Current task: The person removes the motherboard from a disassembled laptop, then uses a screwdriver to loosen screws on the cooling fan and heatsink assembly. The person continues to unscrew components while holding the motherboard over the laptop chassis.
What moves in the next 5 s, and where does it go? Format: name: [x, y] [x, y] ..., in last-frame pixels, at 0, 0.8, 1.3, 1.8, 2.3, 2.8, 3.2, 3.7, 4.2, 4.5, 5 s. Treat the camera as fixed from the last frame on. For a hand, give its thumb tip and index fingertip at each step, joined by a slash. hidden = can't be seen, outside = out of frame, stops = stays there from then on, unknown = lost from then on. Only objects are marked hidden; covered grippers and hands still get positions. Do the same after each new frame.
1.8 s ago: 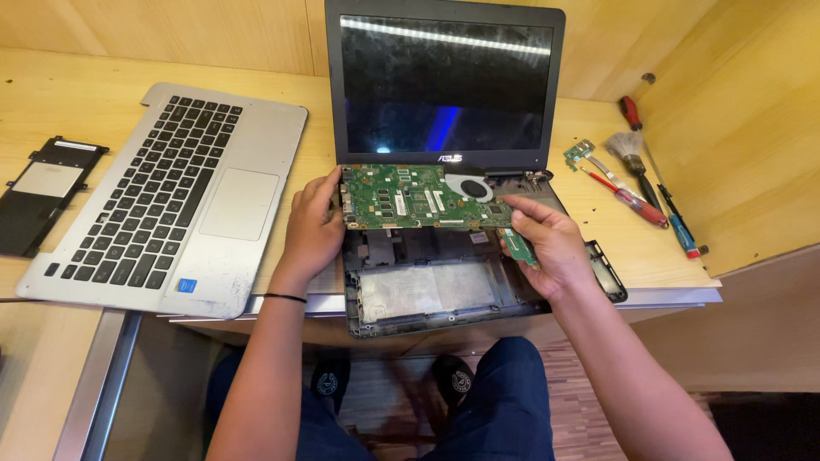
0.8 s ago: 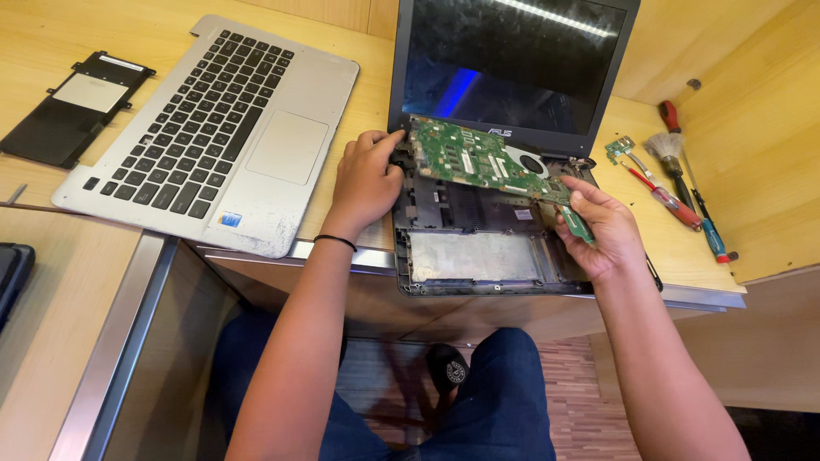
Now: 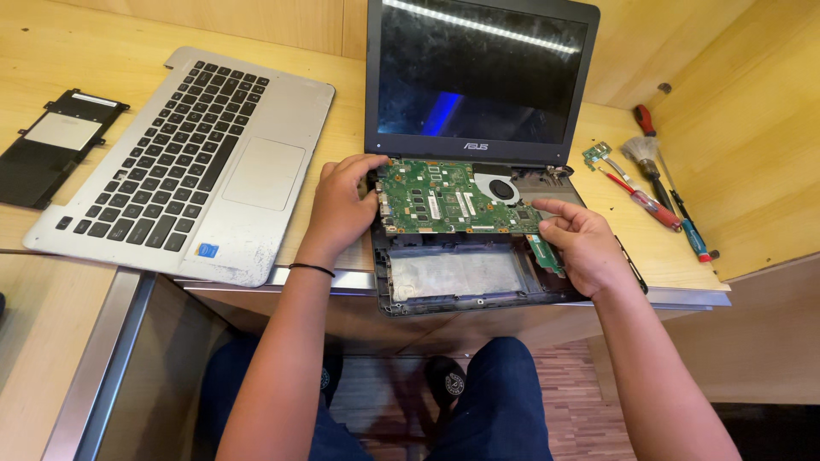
green motherboard with cooling fan: [455, 199] [453, 197] [438, 200] [449, 191] [448, 171] [449, 135] [458, 125] [459, 115] [458, 112] [456, 114] [455, 118]
black ASUS laptop chassis with screen: [474, 160] [474, 160] [474, 160] [471, 158] [469, 157] [457, 166] [456, 171] [459, 166] [467, 168] [470, 172] [466, 174]
left hand: [375, 198]/[387, 161] [374, 201]/[391, 160] [376, 199]/[387, 162] [378, 192]/[387, 156] [376, 194]/[372, 143] [375, 187]/[374, 143] [375, 185]/[375, 145] [381, 175]/[370, 135] [385, 127]/[387, 120] [385, 135]/[389, 124] [385, 136]/[385, 119]
right hand: [541, 226]/[538, 205] [477, 200]/[468, 185] [431, 178]/[417, 162] [463, 239]/[441, 178] [490, 199]/[477, 189] [499, 141]/[493, 133] [522, 104]/[503, 104] [503, 85]/[485, 82] [497, 69]/[474, 54] [594, 47]/[557, 44] [544, 128]/[522, 134]

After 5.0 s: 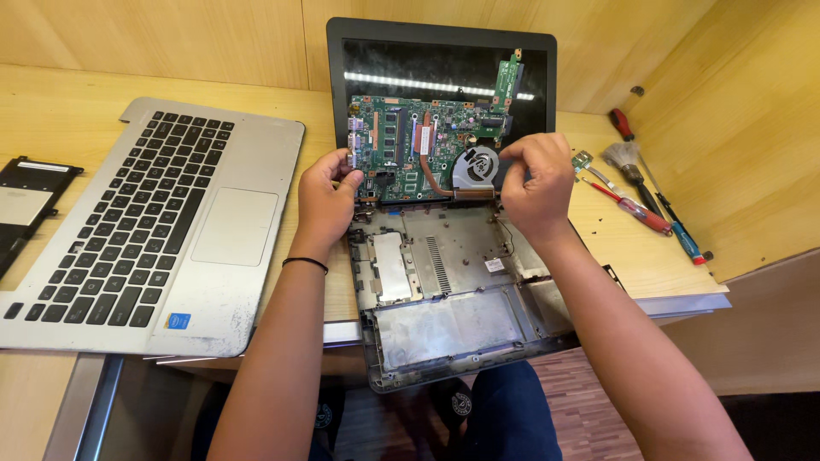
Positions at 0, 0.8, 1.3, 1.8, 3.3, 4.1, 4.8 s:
left hand: [361, 172]/[358, 155] [359, 179]/[356, 176] [360, 177]/[357, 175] [360, 178]/[355, 174] [358, 183]/[355, 179] [355, 174]/[354, 163] [354, 172]/[352, 160]
right hand: [523, 154]/[501, 163] [515, 173]/[498, 182] [414, 221]/[407, 218] [377, 201]/[383, 202] [540, 147]/[530, 128] [492, 189]/[490, 171] [494, 189]/[493, 170]

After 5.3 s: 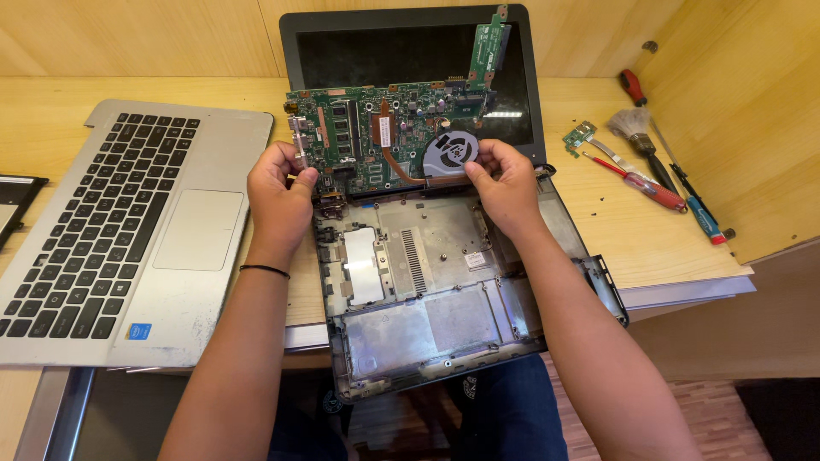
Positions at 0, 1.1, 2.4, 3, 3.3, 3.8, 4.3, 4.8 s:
green motherboard with cooling fan: [388, 134] [397, 136] [409, 204] [414, 207] [414, 206] [412, 158] [403, 136] [400, 138]
left hand: [312, 167]/[304, 163] [320, 168]/[311, 164] [308, 201]/[315, 160] [311, 204]/[321, 162] [316, 202]/[332, 170] [333, 188]/[323, 186] [334, 178]/[326, 174] [331, 180]/[326, 176]
right hand: [469, 164]/[467, 153] [464, 171]/[474, 151] [465, 173]/[473, 131] [469, 187]/[480, 130] [476, 186]/[477, 136] [468, 164]/[472, 160] [467, 162]/[477, 168] [476, 143]/[473, 138]

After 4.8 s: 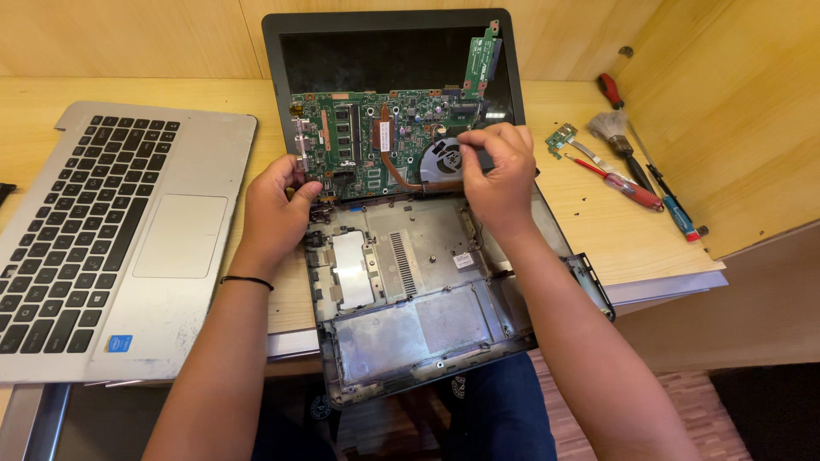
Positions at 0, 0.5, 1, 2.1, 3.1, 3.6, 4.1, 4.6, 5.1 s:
right hand: [462, 145]/[460, 141] [435, 140]/[453, 138] [441, 137]/[447, 134] [425, 142]/[452, 148] [449, 144]/[451, 144] [441, 138]/[445, 144] [451, 139]/[450, 135] [457, 131]/[454, 134] [451, 132]/[447, 134]

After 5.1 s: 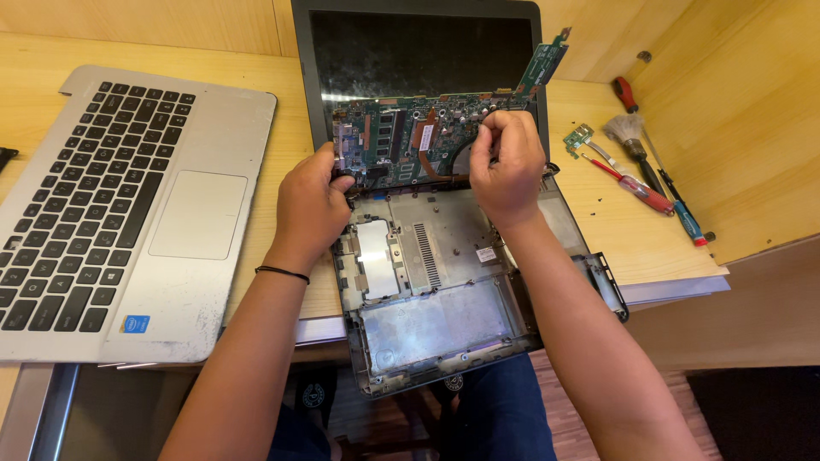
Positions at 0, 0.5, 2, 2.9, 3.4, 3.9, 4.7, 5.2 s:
green motherboard with cooling fan: [427, 138] [424, 139] [411, 126] [424, 214] [425, 215] [421, 215] [420, 227] [419, 230]
left hand: [347, 177]/[342, 164] [345, 177]/[339, 164] [338, 171]/[333, 162] [341, 169]/[348, 188] [333, 168]/[353, 164] [328, 185]/[337, 162] [321, 178]/[336, 162] [320, 183]/[338, 174]
right hand: [491, 124]/[485, 126] [483, 158]/[487, 156] [488, 149]/[496, 141] [497, 186]/[484, 161] [494, 182]/[485, 157] [494, 176]/[489, 141] [494, 173]/[487, 143] [490, 175]/[485, 148]

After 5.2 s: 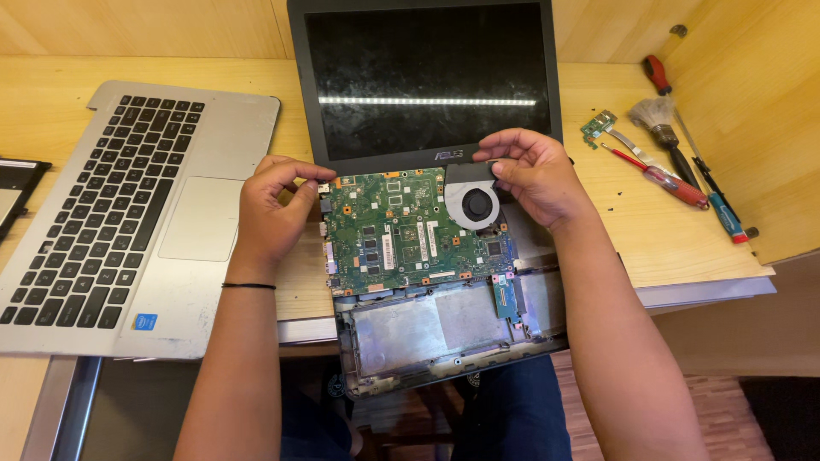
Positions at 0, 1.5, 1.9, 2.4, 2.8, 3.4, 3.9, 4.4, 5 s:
green motherboard with cooling fan: [415, 229] [416, 228] [418, 178] [413, 134] [406, 118] [401, 121] [405, 111] stops
left hand: [314, 185]/[330, 176] [362, 308]/[348, 188] [345, 208]/[337, 152] [322, 147]/[336, 168] [332, 146]/[333, 122] [331, 145]/[317, 119] [323, 155]/[317, 111] [329, 152]/[308, 102] [327, 153]/[319, 126]
right hand: [490, 171]/[485, 142] [478, 168]/[470, 153] [484, 172]/[475, 140] [475, 148]/[477, 144] [473, 154]/[487, 149] [476, 160]/[484, 130] [481, 151]/[491, 119] [484, 141]/[498, 111] [482, 143]/[498, 119]

